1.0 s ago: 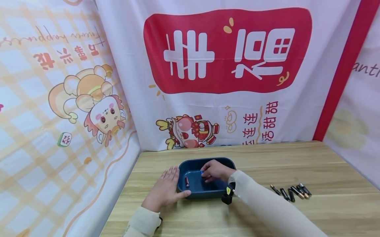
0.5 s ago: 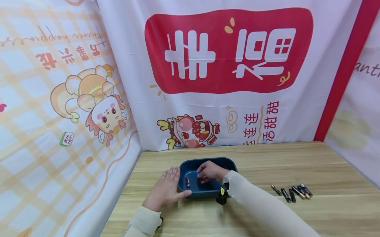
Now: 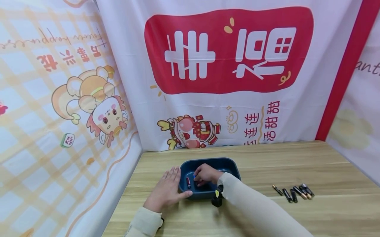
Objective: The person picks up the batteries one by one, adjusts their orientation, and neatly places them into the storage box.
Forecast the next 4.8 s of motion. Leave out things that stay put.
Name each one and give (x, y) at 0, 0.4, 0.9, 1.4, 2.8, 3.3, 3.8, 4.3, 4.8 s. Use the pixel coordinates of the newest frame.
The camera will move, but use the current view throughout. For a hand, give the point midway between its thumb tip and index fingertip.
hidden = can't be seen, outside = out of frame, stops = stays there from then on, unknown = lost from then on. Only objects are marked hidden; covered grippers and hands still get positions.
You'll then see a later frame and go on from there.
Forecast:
blue battery: (195, 177) (193, 179) (192, 180) (191, 181) stops
right hand: (191, 177) (189, 179) (189, 180) (188, 178) (192, 178) (197, 178) (206, 178) (218, 172) (229, 170)

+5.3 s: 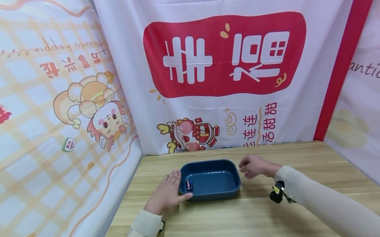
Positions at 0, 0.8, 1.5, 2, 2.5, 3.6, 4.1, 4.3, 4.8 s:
right hand: (237, 169) (260, 167) (278, 169) (289, 169) (296, 173) (301, 182) (300, 185) stops

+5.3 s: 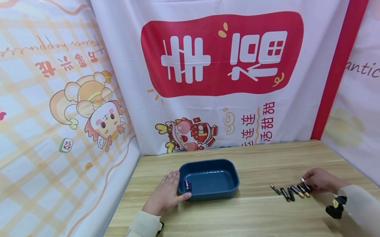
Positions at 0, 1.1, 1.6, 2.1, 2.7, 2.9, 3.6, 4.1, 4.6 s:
black battery with silver end: (306, 184) (296, 177) (289, 176) (280, 174) (268, 172) (265, 172) (250, 171) (241, 167) (233, 166)
right hand: (300, 182) (290, 175) (283, 173) (274, 170) (263, 169) (259, 169) (245, 167) (237, 164) (228, 162)

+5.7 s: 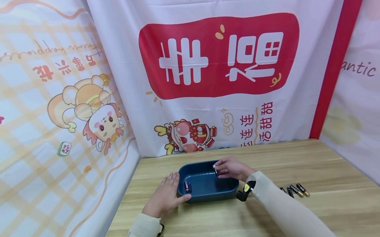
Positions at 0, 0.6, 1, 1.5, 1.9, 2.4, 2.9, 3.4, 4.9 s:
black battery with silver end: (216, 170) (211, 173) (207, 175) (204, 177) (200, 178) (197, 179) (197, 179) (195, 183) (192, 183)
right hand: (212, 167) (207, 169) (203, 171) (200, 172) (196, 174) (193, 175) (192, 176) (191, 180) (189, 180)

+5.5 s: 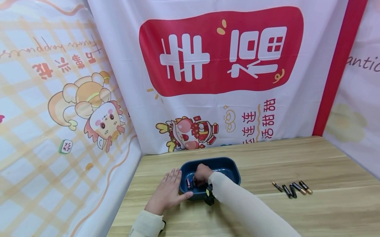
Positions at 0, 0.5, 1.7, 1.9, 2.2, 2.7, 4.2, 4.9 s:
right hand: (191, 178) (192, 177) (198, 176) (201, 175) (205, 173) (214, 173) (250, 166) (274, 160)

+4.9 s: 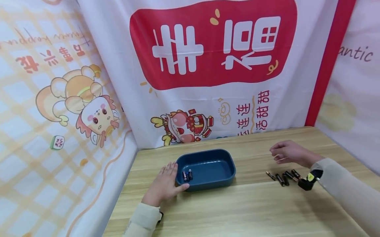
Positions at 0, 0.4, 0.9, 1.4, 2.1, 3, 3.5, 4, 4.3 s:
black battery with gold end: (297, 175) (297, 175) (297, 175) (297, 175) (297, 175) (297, 175) (296, 173) (298, 170) (294, 166)
right hand: (268, 151) (283, 148) (295, 150) (296, 160) (293, 167) (291, 172) (292, 171) (293, 168) (287, 166)

